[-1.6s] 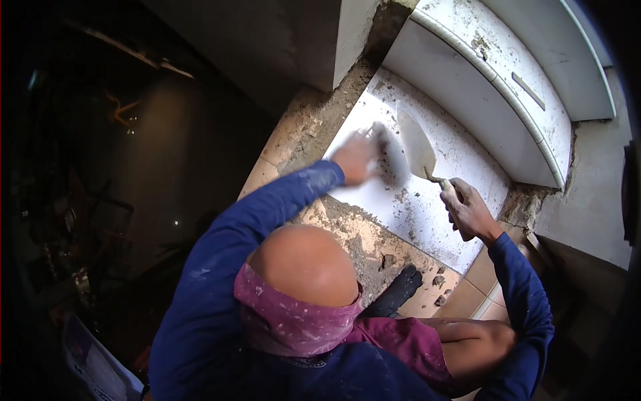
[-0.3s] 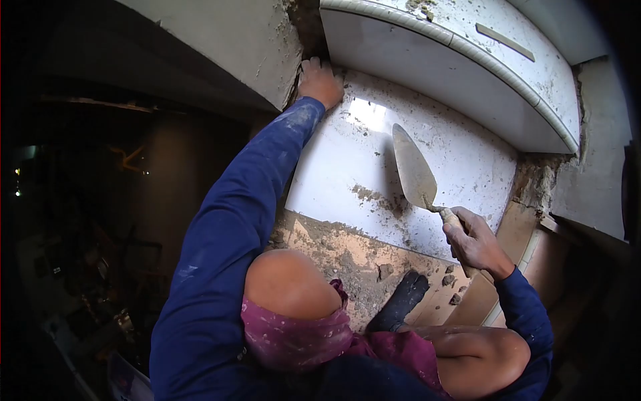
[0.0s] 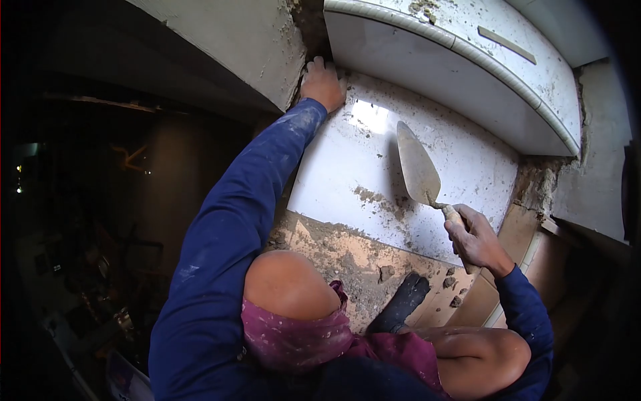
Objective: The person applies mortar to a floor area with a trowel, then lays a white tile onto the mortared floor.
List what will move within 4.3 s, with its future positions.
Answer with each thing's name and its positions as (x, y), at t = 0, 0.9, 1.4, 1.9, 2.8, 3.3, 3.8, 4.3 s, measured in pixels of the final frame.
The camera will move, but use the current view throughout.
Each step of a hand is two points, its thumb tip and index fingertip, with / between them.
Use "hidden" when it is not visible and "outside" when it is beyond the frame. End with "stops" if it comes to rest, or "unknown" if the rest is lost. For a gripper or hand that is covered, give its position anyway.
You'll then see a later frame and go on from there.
metal trowel with wooden handle: (430, 193) (429, 197) (418, 199) (406, 202) (383, 202) (406, 242) (414, 239) (440, 200)
left hand: (344, 76)/(331, 68) (334, 104)/(322, 93) (331, 113)/(326, 97) (313, 175)/(309, 156) (311, 221)/(311, 200) (357, 303)/(371, 290) (348, 248)/(350, 214) (373, 124)/(364, 94)
right hand: (446, 224)/(445, 220) (445, 225)/(444, 220) (434, 228)/(436, 224) (424, 230)/(426, 226) (411, 227)/(413, 220) (437, 260)/(433, 247) (443, 257)/(442, 243) (447, 236)/(450, 223)

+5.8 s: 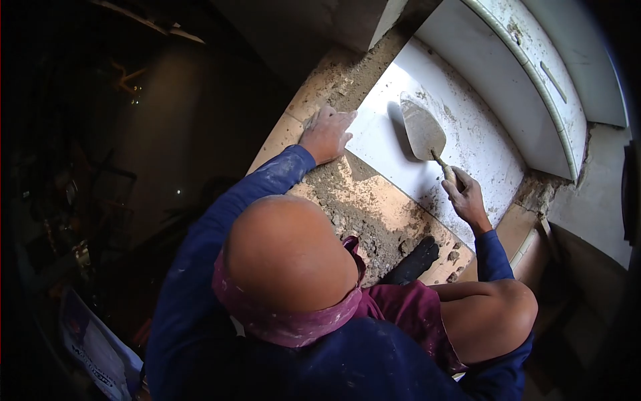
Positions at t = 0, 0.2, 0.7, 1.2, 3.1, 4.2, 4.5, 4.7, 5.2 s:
metal trowel with wooden handle: (433, 149) (434, 152) (416, 111) (369, 85) (320, 65) (502, 169) (486, 201) (490, 199) (492, 212)
left hand: (350, 135)/(355, 113) (345, 143)/(346, 122) (343, 129)/(338, 115) (347, 124)/(343, 110) (307, 140)/(308, 123) (366, 173)/(358, 141) (388, 134)/(385, 102) (402, 200)/(418, 173) (405, 227)/(422, 208)
right hand: (445, 182)/(448, 171) (445, 184)/(448, 174) (452, 145)/(440, 123) (406, 60)/(405, 61) (323, 47)/(328, 46) (482, 151)/(495, 157) (471, 184)/(479, 190) (471, 185)/(478, 185) (482, 180)/(487, 186)

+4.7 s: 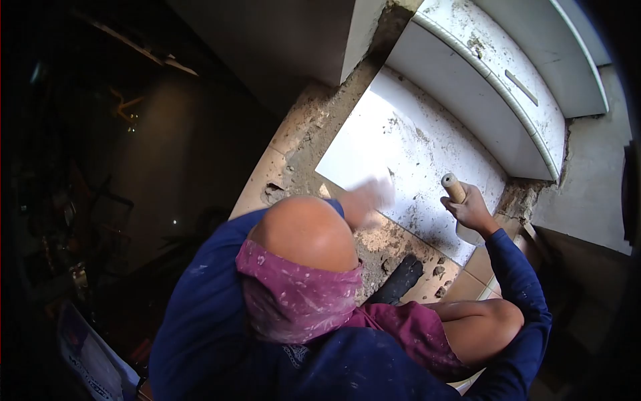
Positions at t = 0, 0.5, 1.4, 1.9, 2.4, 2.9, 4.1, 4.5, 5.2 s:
metal trowel with wooden handle: (464, 211) (469, 223) (472, 230) (485, 217) (480, 213) (475, 217) (459, 241) (447, 256) (498, 252)
left hand: (379, 220)/(393, 194) (385, 246)/(400, 227) (403, 90)/(387, 68) (428, 115)/(421, 97) (439, 145)/(442, 126) (386, 73)/(375, 63) (385, 60)/(376, 56) (405, 104)/(399, 83) (468, 229)/(470, 220)
right hand: (443, 200)/(450, 199) (456, 194)/(462, 199) (471, 195)/(473, 206) (488, 187)/(487, 199) (481, 183)/(482, 195) (475, 188)/(476, 197) (460, 211)/(460, 219) (451, 225)/(453, 230) (485, 248)/(493, 239)

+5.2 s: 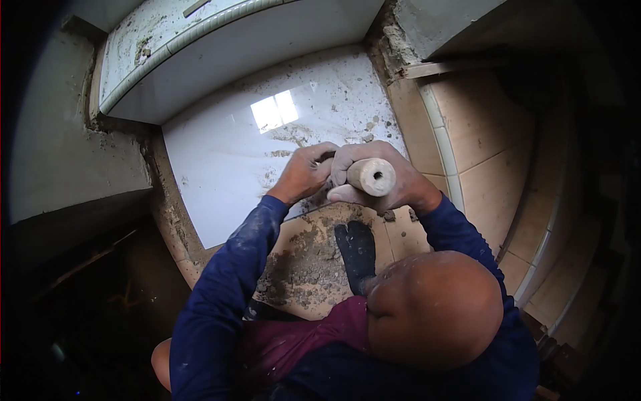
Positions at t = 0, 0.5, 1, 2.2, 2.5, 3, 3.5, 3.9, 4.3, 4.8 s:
metal trowel with wooden handle: (367, 176) (344, 100) (342, 121) (403, 124) (399, 121) (414, 131) (416, 143) (420, 159) (425, 194) (368, 213)
left hand: (340, 164)/(338, 148) (282, 155)/(268, 135) (280, 159)/(268, 136) (281, 156)/(267, 136) (282, 159)/(268, 139) (282, 155)/(268, 135) (330, 180)/(320, 151) (374, 208)/(379, 184) (396, 188)/(404, 207) (355, 236)/(352, 207)
right hand: (335, 198)/(338, 172) (322, 107)/(325, 99) (315, 122)/(320, 118) (380, 119)/(387, 124) (389, 119)/(396, 120) (404, 120)/(409, 119) (392, 128)/(402, 135) (414, 131)/(420, 139) (410, 188)/(421, 180) (369, 213)/(375, 209)

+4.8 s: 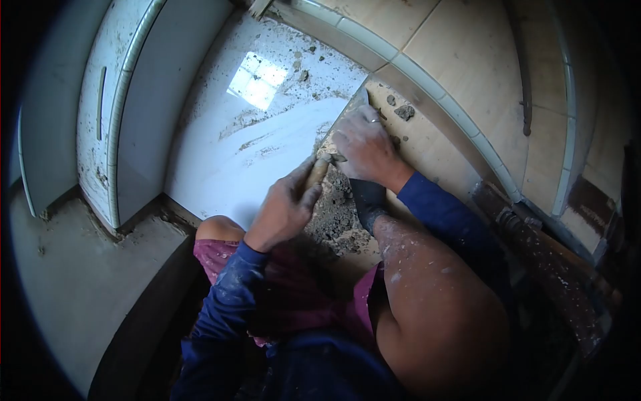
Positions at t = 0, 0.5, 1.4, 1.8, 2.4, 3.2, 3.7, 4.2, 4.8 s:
metal trowel with wooden handle: (330, 153) (328, 138) (321, 157) (323, 139) (339, 152) (335, 142) (352, 144) (372, 136) (366, 143)
left hand: (322, 187)/(311, 158) (314, 167)/(305, 148) (312, 189)/(309, 169) (306, 144)/(300, 155) (340, 186)/(330, 189) (328, 149)/(324, 160) (359, 178)/(349, 180) (396, 174)/(388, 177) (392, 190)/(381, 191)
right hand: (336, 151)/(339, 144) (337, 139)/(345, 135) (328, 155)/(339, 149) (319, 141)/(339, 134) (337, 144)/(352, 140) (328, 137)/(356, 129) (347, 133)/(365, 128) (365, 133)/(372, 122) (362, 137)/(373, 130)

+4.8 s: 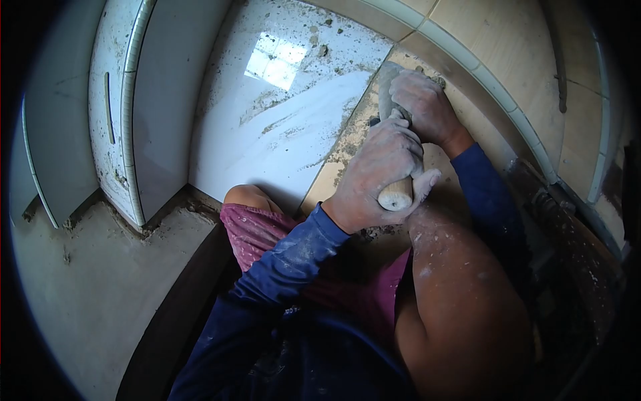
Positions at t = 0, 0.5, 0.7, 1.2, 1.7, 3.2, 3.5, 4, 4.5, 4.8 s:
metal trowel with wooden handle: (397, 120) (334, 183) (373, 153) (338, 144) (416, 135) (422, 136) (410, 127) (391, 133) (360, 142) (327, 143)
left hand: (430, 175)/(417, 176) (340, 219)/(330, 227) (390, 197)/(376, 200) (304, 193)/(277, 141) (300, 36)/(278, 19) (260, 26)/(238, 17) (232, 132)/(212, 120) (235, 183)/(216, 181) (276, 220)/(262, 218) (292, 231)/(278, 221)
right hand: (392, 113)/(403, 105) (344, 164)/(355, 159) (369, 134)/(385, 129) (350, 145)/(366, 140) (419, 143)/(431, 145) (422, 147)/(434, 150) (412, 140)/(426, 144) (398, 152)/(412, 156) (370, 157)/(383, 159) (336, 153)/(348, 153)

